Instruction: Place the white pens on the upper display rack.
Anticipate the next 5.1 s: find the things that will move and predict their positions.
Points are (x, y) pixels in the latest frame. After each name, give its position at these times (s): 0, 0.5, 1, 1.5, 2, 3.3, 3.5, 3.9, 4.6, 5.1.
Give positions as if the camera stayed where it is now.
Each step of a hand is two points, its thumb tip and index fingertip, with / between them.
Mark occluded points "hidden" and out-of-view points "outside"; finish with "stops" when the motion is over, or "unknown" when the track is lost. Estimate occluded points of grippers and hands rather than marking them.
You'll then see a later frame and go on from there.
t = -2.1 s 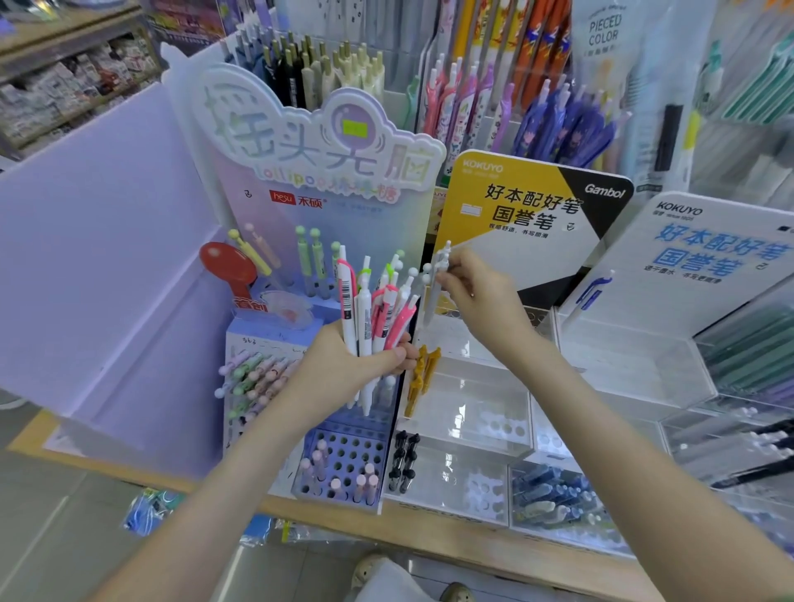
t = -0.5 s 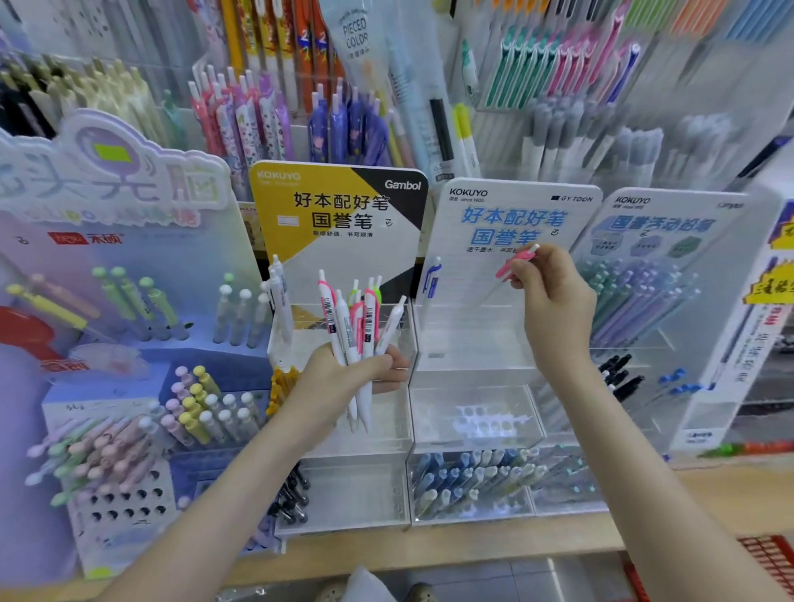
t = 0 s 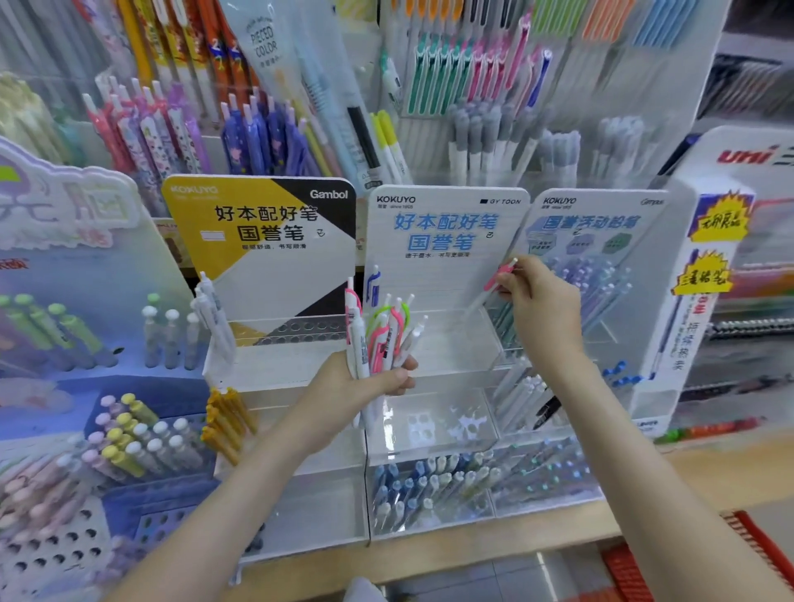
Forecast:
bunch of white, pink and green pens: (378, 348) (398, 339) (388, 332) (365, 333) (231, 344) (123, 383) (136, 380) (258, 352) (376, 338) (376, 339)
white pen: (409, 344) (424, 332) (415, 316) (391, 330) (339, 314) (203, 315) (187, 313) hidden hidden hidden
white pen with pink clip: hidden hidden hidden hidden hidden (129, 367) (145, 361) (295, 338) (506, 297) (488, 302)
white pen with pink clip: hidden hidden hidden hidden hidden hidden hidden (281, 349) (390, 338) (391, 343)
left hand: (403, 373)/(411, 361) (422, 362)/(431, 353) (415, 350)/(423, 341) (390, 363)/(402, 354) (275, 361)/(280, 356) (161, 392)/(170, 383) (174, 389)/(182, 377) (298, 371)/(297, 359) (401, 350)/(409, 351) (401, 355)/(412, 348)
right hand: (510, 273)/(498, 277) (525, 266)/(513, 277) (491, 280)/(485, 294) (415, 308)/(422, 290) (358, 289)/(354, 290) (200, 332)/(207, 333) (195, 334)/(200, 313) (315, 334)/(304, 328) (524, 288)/(518, 281) (513, 300)/(496, 307)

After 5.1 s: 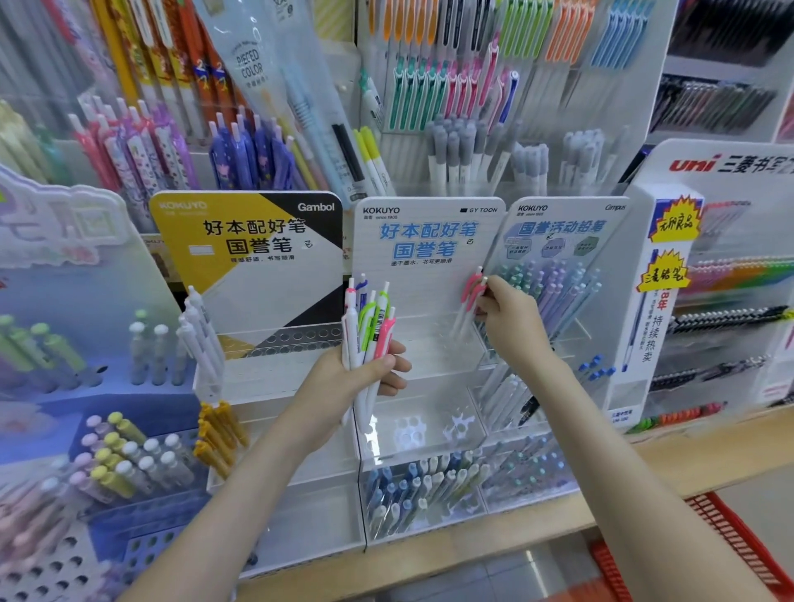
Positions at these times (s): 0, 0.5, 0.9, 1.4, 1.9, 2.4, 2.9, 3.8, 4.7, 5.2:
bunch of white, pink and green pens: (366, 345) (367, 345) (389, 343) (391, 345) (391, 351) (386, 352) (360, 345) (340, 336) (341, 346) (135, 375)
white pen with pink clip: (381, 348) (386, 342) (456, 329) (507, 312) (484, 321) (478, 318) (480, 316) stops
white pen with green clip: hidden (379, 322) (408, 329) (408, 330) (409, 339) (405, 339) (449, 301) (424, 294) stops
white pen: hidden hidden hidden hidden hidden hidden hidden (356, 329) (375, 337) (272, 304)
white pen with green clip: hidden hidden hidden hidden hidden hidden (372, 339) (341, 333) (346, 339) (135, 363)
white pen with pink clip: hidden hidden (378, 325) (378, 328) (378, 334) (374, 335) (354, 331) (328, 331) (337, 338) (124, 366)
left hand: (391, 359)/(401, 352) (397, 356)/(405, 348) (418, 363)/(425, 355) (417, 362)/(427, 359) (417, 373)/(428, 369) (413, 373)/(424, 371) (390, 372)/(401, 369) (351, 353)/(364, 350) (358, 359)/(372, 355) (163, 377)/(197, 370)
right hand: (494, 302)/(479, 309) (480, 294)/(484, 273) (477, 314)/(472, 312) (524, 308)/(514, 303) (502, 316)/(495, 322) (492, 308)/(492, 306) (457, 291)/(457, 291) (409, 300)/(428, 308) (379, 321)/(378, 327) (293, 290)/(278, 293)

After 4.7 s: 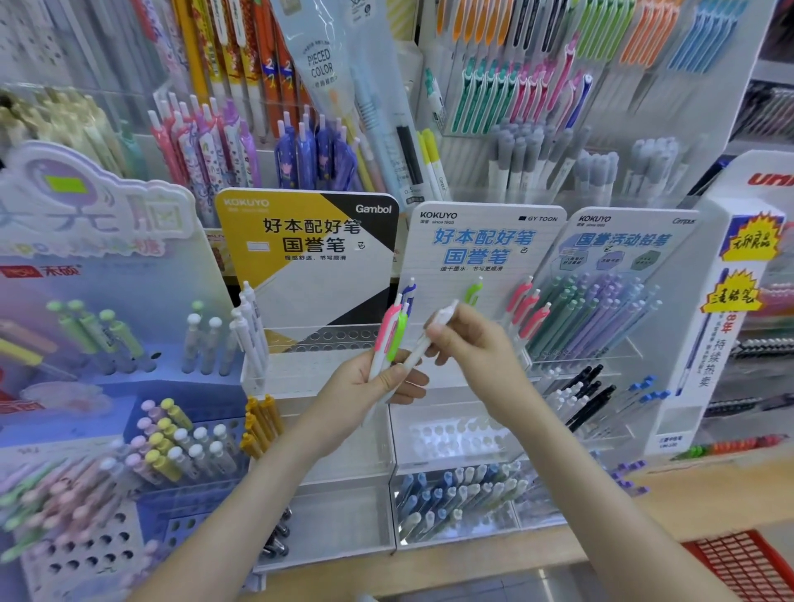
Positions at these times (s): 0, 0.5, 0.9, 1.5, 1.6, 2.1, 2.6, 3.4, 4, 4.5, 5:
bunch of white, pink and green pens: (387, 350) (196, 368) (153, 381) (231, 366) (262, 361) hidden hidden hidden hidden hidden hidden
white pen: (423, 344) (324, 304) (277, 300) hidden hidden hidden hidden hidden hidden hidden hidden
white pen with green clip: (395, 344) (203, 355) (162, 368) (238, 359) (270, 357) (502, 292) (472, 315) stops
white pen with pink clip: (383, 341) (186, 358) (143, 370) (222, 358) (255, 357) (364, 331) (372, 337) (452, 357) (537, 318) (517, 306) (500, 298)
left hand: (404, 364)/(418, 360) (224, 372)/(249, 365) (180, 392)/(206, 381) (250, 380)/(277, 373) (281, 381)/(307, 379) (383, 353)/(400, 351) (393, 364)/(407, 367) (459, 391)/(472, 390) (431, 380)/(431, 344) (424, 386)/(430, 354) (415, 388)/(431, 351)
right hand: (428, 328)/(427, 333) (345, 291)/(331, 294) (283, 294)/(284, 305) (269, 323)/(258, 306) (276, 359)/(252, 348) (506, 292)/(502, 294) (477, 317)/(478, 321) (458, 358)/(452, 358) (543, 321)/(537, 319) (515, 307)/(513, 312) (513, 295)/(509, 276)

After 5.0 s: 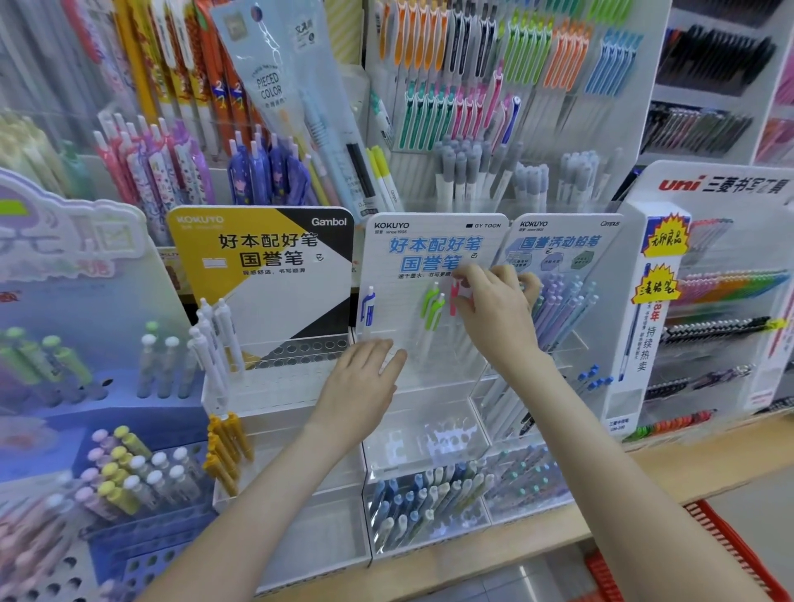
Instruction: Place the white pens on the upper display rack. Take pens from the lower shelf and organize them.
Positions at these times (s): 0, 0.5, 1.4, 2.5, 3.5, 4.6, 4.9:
bunch of white pens with colored clips: hidden hidden hidden (550, 487) (520, 490) (506, 513) (523, 516)
white pen: hidden hidden hidden (526, 503) (527, 524) hidden hidden
white pen with pink clip: hidden hidden hidden (561, 484) (561, 484) (564, 497) (565, 500)
white pen with blue clip: hidden hidden hidden hidden hidden (513, 512) (531, 517)
left hand: (382, 394)/(395, 357) (375, 392)/(394, 354) outside/(658, 577) (588, 514)/(574, 496) (511, 515)/(499, 506) (510, 500)/(513, 499) (531, 507)/(531, 502)
right hand: (467, 297)/(462, 280) (472, 302)/(471, 292) (718, 593)/(701, 570) (605, 501)/(598, 484) (528, 497)/(530, 500) (542, 487)/(533, 466) (557, 495)/(558, 484)

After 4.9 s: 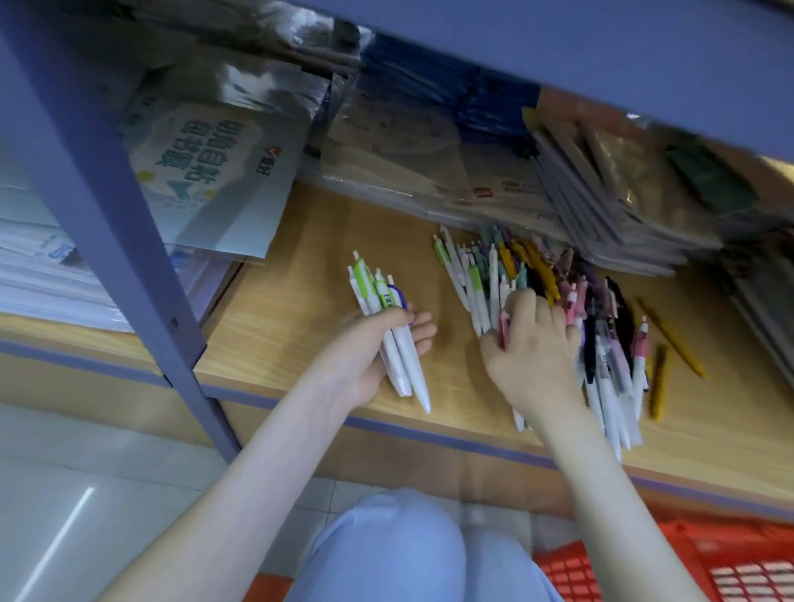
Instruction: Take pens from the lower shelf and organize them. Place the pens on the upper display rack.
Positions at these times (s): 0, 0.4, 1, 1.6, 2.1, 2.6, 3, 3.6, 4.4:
bunch of white pens with colored clips: (390, 333) (423, 346) (364, 329) (337, 322) (344, 321) (330, 367) (348, 465) hidden hidden
white pen with pink clip: (509, 348) (504, 338) (378, 313) (347, 302) (353, 306) (343, 347) (374, 415) hidden hidden
white pen with green clip: hidden hidden hidden hidden hidden (385, 358) (424, 449) hidden hidden
white pen: hidden hidden hidden (412, 253) (352, 287) (346, 330) (389, 391) hidden hidden
white pen with blue clip: (407, 341) (442, 353) (373, 322) (339, 311) (349, 316) (333, 363) (356, 445) hidden hidden
left hand: (415, 317)/(421, 312) (450, 334)/(458, 322) (394, 303)/(400, 295) (365, 302)/(369, 289) (376, 301)/(377, 296) (367, 352)/(357, 351) (424, 479)/(416, 453) unknown
right hand: (496, 329)/(507, 310) (498, 330)/(504, 312) (444, 302)/(456, 279) (440, 276)/(431, 253) (404, 324)/(378, 304) (371, 353)/(363, 346) (409, 454)/(408, 434) unknown

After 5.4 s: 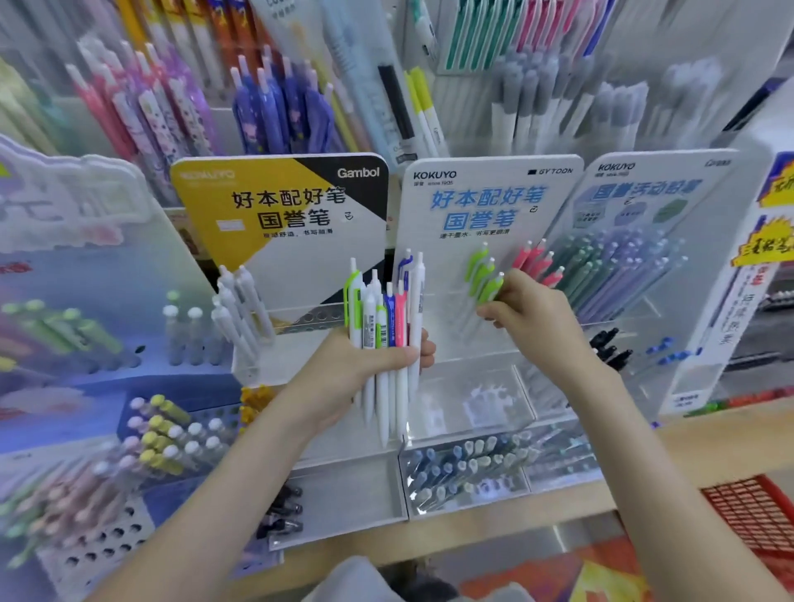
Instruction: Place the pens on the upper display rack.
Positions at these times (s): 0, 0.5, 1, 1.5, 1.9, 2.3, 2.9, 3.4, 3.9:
bunch of white pens with colored clips: (385, 345) (368, 365) (197, 380) (132, 412) (178, 409) (238, 403) (385, 308) (408, 310) (434, 319)
white pen with pink clip: (401, 341) (389, 355) (227, 362) (166, 389) (204, 391) (263, 390) (560, 252) (531, 256) (518, 276)
white pen: (416, 323) (424, 329) (321, 304) (256, 312) (259, 314) hidden hidden hidden hidden
white pen with blue clip: (391, 348) (380, 361) (215, 371) (153, 401) (192, 400) (253, 399) (408, 311) (430, 310) (455, 320)
left hand: (416, 355)/(423, 337) (404, 373)/(412, 351) (252, 371)/(254, 348) (182, 399)/(194, 377) (219, 404)/(232, 380) (277, 403)/(287, 374) (441, 330)/(442, 301) (461, 322)/(464, 301) (475, 327)/(488, 312)
right hand: (480, 308)/(495, 306) (425, 322)/(417, 324) (329, 295)/(322, 290) (260, 312)/(260, 310) (261, 317)/(260, 310) (258, 366)/(239, 362) (563, 241)/(579, 219) (529, 246)/(530, 237) (518, 273)/(530, 261)

